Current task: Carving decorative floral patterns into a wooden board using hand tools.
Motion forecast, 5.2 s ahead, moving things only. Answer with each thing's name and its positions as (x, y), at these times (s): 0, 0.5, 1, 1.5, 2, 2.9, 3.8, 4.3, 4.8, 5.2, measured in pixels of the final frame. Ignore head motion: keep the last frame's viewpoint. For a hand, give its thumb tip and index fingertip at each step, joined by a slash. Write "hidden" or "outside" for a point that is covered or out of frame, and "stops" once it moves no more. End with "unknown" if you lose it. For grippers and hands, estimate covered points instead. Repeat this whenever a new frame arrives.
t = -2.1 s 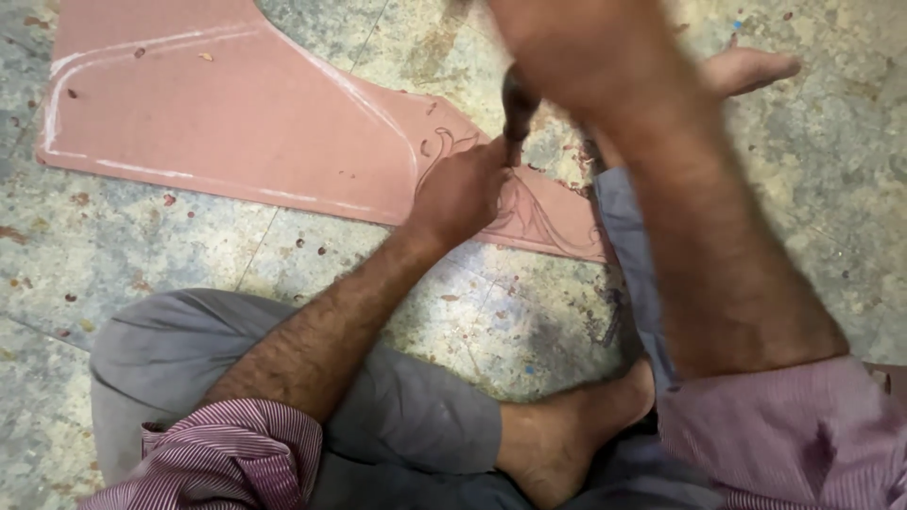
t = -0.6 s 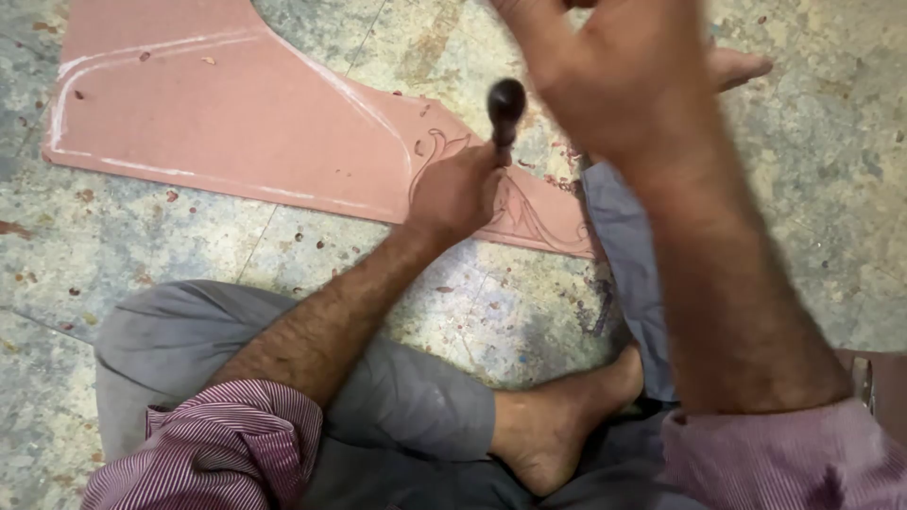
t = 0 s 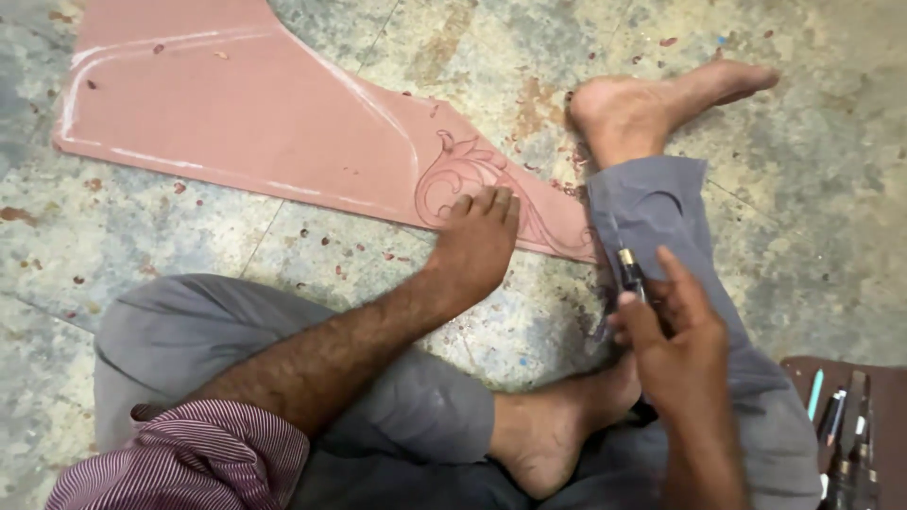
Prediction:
long black-handled chisel: (628, 266) (553, 238) (534, 240) (508, 247) (504, 237) (500, 243) (494, 244) (490, 248) (484, 244) (483, 242)
left hand: (498, 241)/(508, 197) (494, 235)/(502, 188) (479, 238)/(483, 165) (502, 221)/(490, 225) (496, 215)/(487, 222) (492, 221)/(483, 228) (488, 222)/(475, 231) (487, 219)/(475, 228) stops
right hand: (618, 299)/(631, 264) (540, 260)/(548, 245) (523, 253)/(527, 241) (504, 259)/(512, 230) (503, 254)/(504, 225) (495, 258)/(498, 227) (490, 260)/(492, 231) (485, 256)/(486, 228) (476, 248)/(479, 217) (477, 250)/(482, 222)

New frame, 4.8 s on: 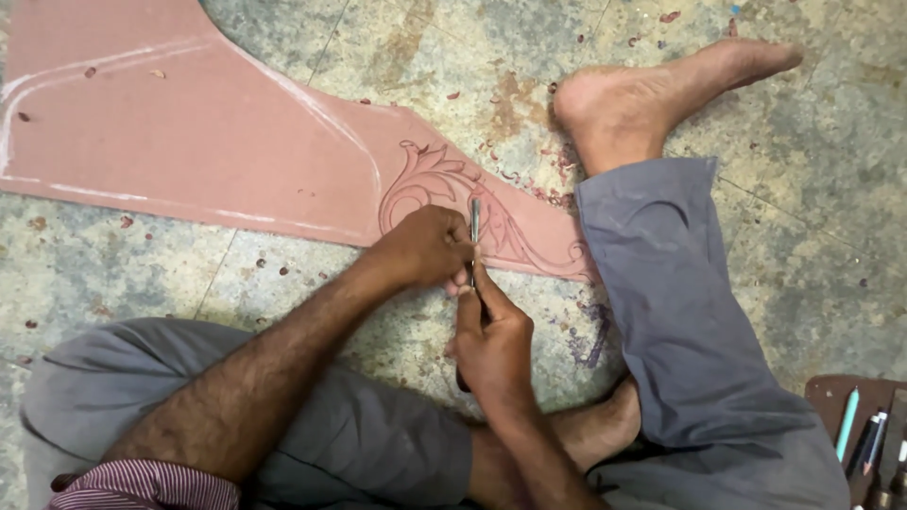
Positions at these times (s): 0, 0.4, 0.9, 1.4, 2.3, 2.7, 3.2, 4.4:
pink wooden board with floral carving: (224, 139) (224, 139) (224, 139) (224, 139) (224, 139) (239, 138) (243, 139) (267, 197)
long black-handled chisel: (473, 283) (472, 280) (522, 276) (521, 275) (568, 295) (558, 270) (573, 258) (567, 297)
left hand: (472, 251)/(463, 261) (474, 249)/(464, 260) (463, 232)/(475, 205) (466, 262)/(474, 217) (450, 154)/(446, 79) (471, 215)/(466, 156) (468, 237)/(470, 175) (473, 333)/(483, 277)
right hand: (462, 293)/(467, 254) (464, 293)/(471, 258) (516, 275)/(519, 243) (517, 276)/(517, 252) (564, 298)/(562, 275) (540, 289)/(552, 259) (571, 283)/(574, 257) (569, 320)/(570, 296)

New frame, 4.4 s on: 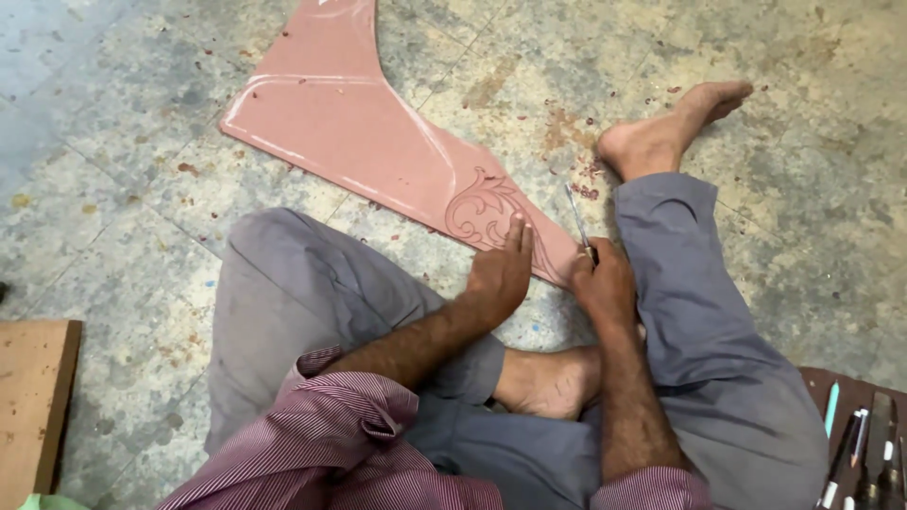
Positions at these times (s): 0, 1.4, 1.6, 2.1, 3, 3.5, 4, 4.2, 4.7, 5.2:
pink wooden board with floral carving: (380, 144) (417, 127) (446, 114) (451, 121) (470, 145) (447, 119) stops
long black-handled chisel: (585, 244) (576, 267) (583, 271) outside outside outside outside hidden hidden hidden
black-handled gouge with brass ferrule: hidden hidden outside outside outside outside (757, 366) (701, 263) (508, 243) (511, 221)
left hand: (509, 269)/(523, 225) (447, 190)/(417, 155) (472, 196)/(449, 148) (531, 227)/(515, 178) (528, 239)/(519, 188) (536, 373)/(562, 348) (608, 426)/(632, 411) (550, 415)/(576, 408) (508, 261)/(502, 279) (513, 260)/(506, 278)
right hand: (587, 256)/(588, 242) (578, 277)/(582, 266) (583, 277)/(589, 265) outside outside outside (831, 365)/(832, 362) (694, 310)/(698, 296) (505, 287)/(513, 272) (511, 277)/(514, 259)

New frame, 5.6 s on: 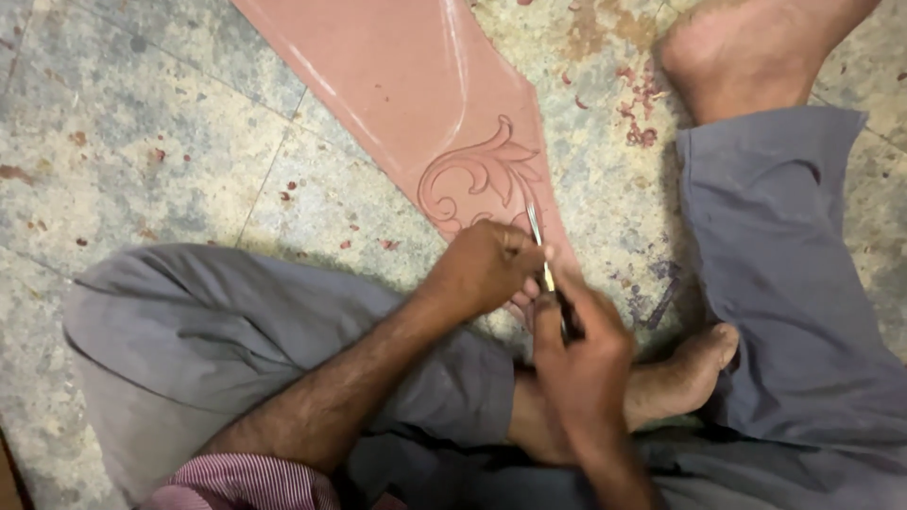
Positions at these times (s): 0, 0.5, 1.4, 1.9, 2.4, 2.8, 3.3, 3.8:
black-handled gouge with brass ferrule: (550, 283) (547, 303) (544, 294) (540, 280) (568, 281) (556, 295) (546, 291) (541, 281)
left hand: (549, 252)/(540, 280) (550, 264)/(539, 283) (548, 260)/(539, 280) (546, 247)/(539, 276) (529, 280)/(518, 217) (529, 270)/(521, 267) (542, 268)/(533, 289) (538, 257)/(531, 281)
right hand: (550, 293)/(555, 258) (550, 327)/(558, 290) (547, 315)/(553, 281) (546, 296)/(552, 258) (581, 295)/(590, 258) (565, 314)/(571, 277) (553, 312)/(557, 275) (545, 301)/(552, 265)

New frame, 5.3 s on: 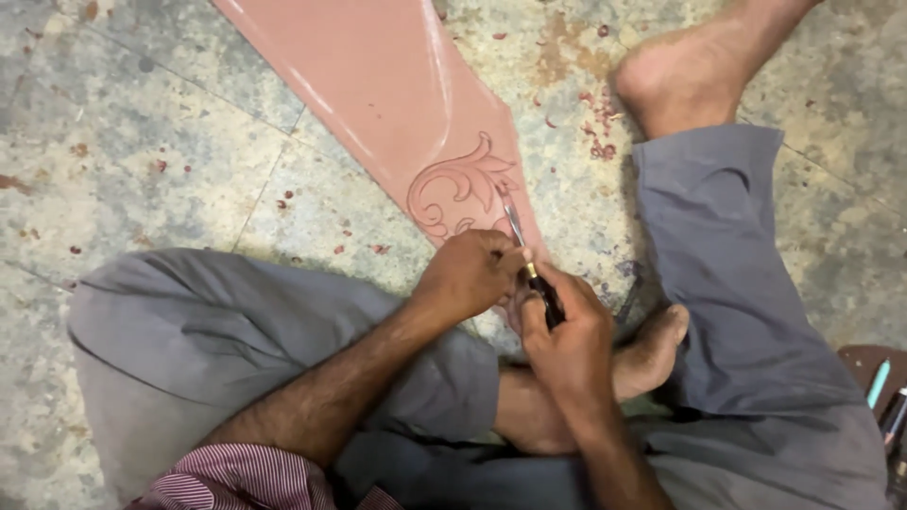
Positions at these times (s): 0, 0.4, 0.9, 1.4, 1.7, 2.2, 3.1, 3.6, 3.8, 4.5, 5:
black-handled gouge with brass ferrule: (530, 271) (524, 283) (523, 271) (569, 250) (598, 241) (564, 261) (522, 250) (508, 277) (499, 280) (502, 274) (505, 270)
left hand: (528, 253)/(517, 278) (526, 269)/(518, 285) (525, 254)/(518, 275) (457, 249)/(461, 258) (448, 411)/(449, 412) outside (491, 291)/(468, 208) (488, 240)/(479, 248) (492, 253)/(481, 260) (494, 247)/(491, 257) (501, 244)/(493, 260)
right hand: (537, 294)/(543, 263) (526, 307)/(536, 276) (529, 292)/(536, 263) (572, 277)/(577, 243) (598, 261)/(607, 234) (566, 281)/(577, 252) (518, 272)/(523, 241) (507, 296)/(509, 261) (496, 297)/(497, 255) (500, 290)/(496, 249) (510, 284)/(507, 243)

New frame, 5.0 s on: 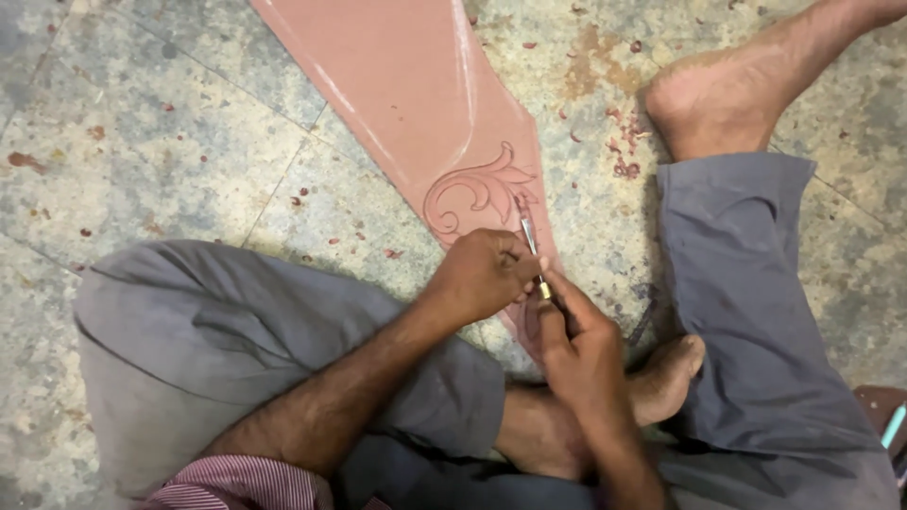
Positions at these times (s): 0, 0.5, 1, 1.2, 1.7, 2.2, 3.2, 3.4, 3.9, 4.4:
black-handled gouge with brass ferrule: (543, 289) (540, 294) (542, 285) (541, 278) (576, 247) (560, 277) (543, 284) (544, 270) (548, 293) (547, 288)
left hand: (541, 262)/(530, 277) (536, 268)/(531, 279) (536, 258)/(533, 268) (535, 252)/(534, 264) (532, 290)/(520, 231) (528, 266)/(515, 253) (535, 257)/(533, 271) (538, 251)/(536, 266) (545, 269)/(536, 280) (543, 266)/(538, 275)
right hand: (549, 303)/(547, 261) (541, 309)/(541, 266) (543, 298)/(540, 257) (543, 290)/(539, 255) (572, 271)/(585, 227) (561, 302)/(569, 265) (545, 303)/(545, 265) (550, 291)/(548, 255) (547, 312)/(545, 274) (548, 307)/(547, 266)

